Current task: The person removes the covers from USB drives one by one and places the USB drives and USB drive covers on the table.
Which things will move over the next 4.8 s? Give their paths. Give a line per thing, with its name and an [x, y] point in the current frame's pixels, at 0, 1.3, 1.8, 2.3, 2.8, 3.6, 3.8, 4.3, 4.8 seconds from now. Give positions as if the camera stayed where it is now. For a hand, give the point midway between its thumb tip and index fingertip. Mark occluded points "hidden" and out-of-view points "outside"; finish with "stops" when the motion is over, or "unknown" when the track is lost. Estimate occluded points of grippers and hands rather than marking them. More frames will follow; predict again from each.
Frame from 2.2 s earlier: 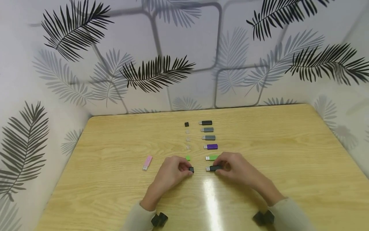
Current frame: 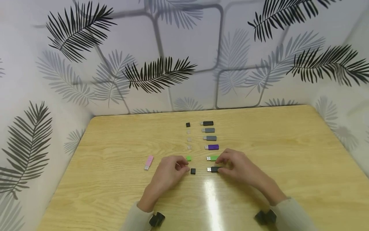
pink USB drive: [149, 162] [148, 163] [150, 162] [158, 163] [167, 162] [180, 161] [184, 163] [195, 171] [201, 178]
clear USB cap: [146, 169] [146, 168] [146, 167] [152, 167] [160, 164] [173, 162] [177, 164] [187, 171] [193, 178]
left hand: [190, 163] [155, 161] [153, 162] [158, 163] [166, 160] [177, 159] [180, 160] [189, 168] [195, 174]
right hand: [216, 164] [192, 155] [179, 156] [171, 157] [170, 157] [182, 158] [185, 161] [196, 168] [202, 175]

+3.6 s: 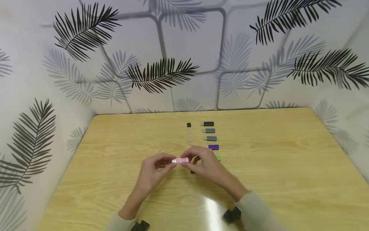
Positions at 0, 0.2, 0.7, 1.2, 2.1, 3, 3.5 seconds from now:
pink USB drive: [181, 160] [185, 162] [195, 170] [201, 177] [218, 176] [216, 179] [217, 180]
clear USB cap: [174, 161] [178, 163] [187, 170] [193, 177] [184, 176] [190, 180] [191, 181]
left hand: [178, 158] [181, 160] [190, 167] [195, 173] [187, 173] [193, 176] [193, 177]
right hand: [183, 158] [186, 160] [196, 168] [202, 174] [217, 173] [215, 175] [216, 176]

